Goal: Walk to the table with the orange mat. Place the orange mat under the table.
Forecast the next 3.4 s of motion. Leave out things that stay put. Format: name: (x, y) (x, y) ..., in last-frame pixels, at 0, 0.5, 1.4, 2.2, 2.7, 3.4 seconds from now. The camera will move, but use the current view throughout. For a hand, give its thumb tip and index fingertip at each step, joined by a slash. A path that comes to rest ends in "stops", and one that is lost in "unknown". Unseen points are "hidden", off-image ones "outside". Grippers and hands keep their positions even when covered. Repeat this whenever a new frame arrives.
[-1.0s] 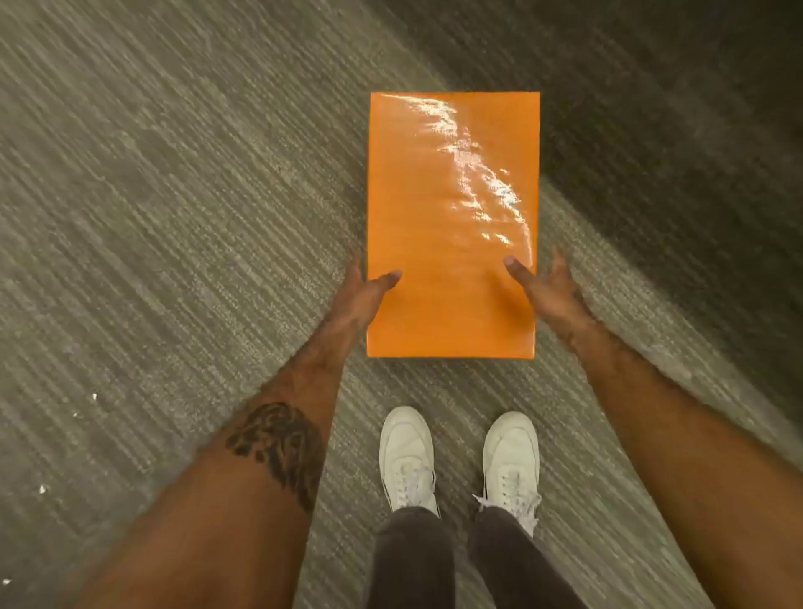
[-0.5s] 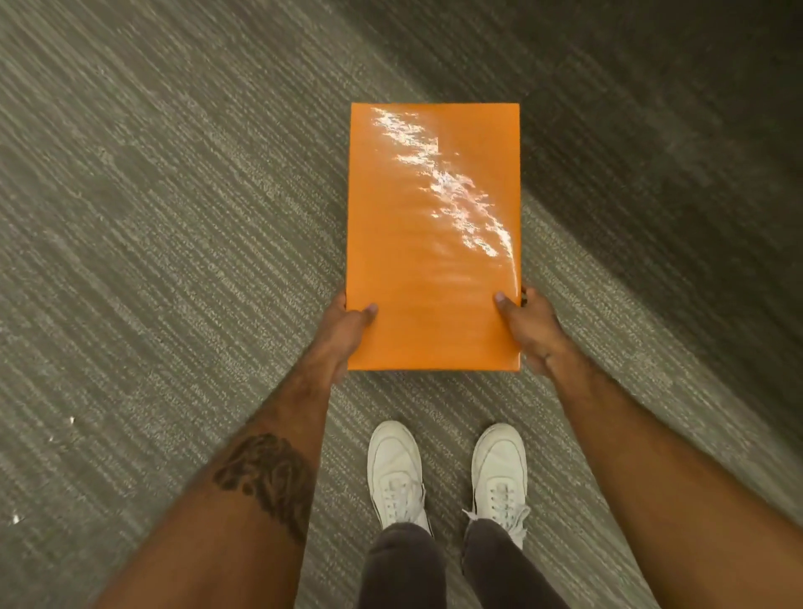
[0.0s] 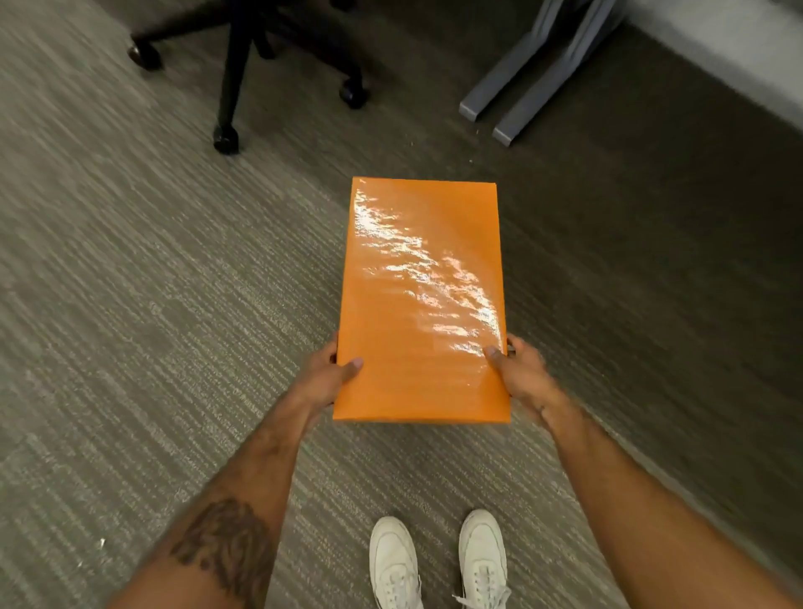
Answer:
glossy orange box (mat): (423, 296) (505, 177) (556, 124) (575, 145) (576, 142) (599, 102)
left hand: (362, 357)/(353, 334) (430, 209)/(422, 184) (490, 122)/(493, 112) (521, 149)/(526, 141) (509, 161)/(511, 156) (535, 120)/(543, 119)
right hand: (487, 348)/(489, 336) (568, 239)/(570, 238) (587, 171)/(583, 171) (589, 197)/(587, 190) (565, 200)/(568, 211) (594, 158)/(591, 165)

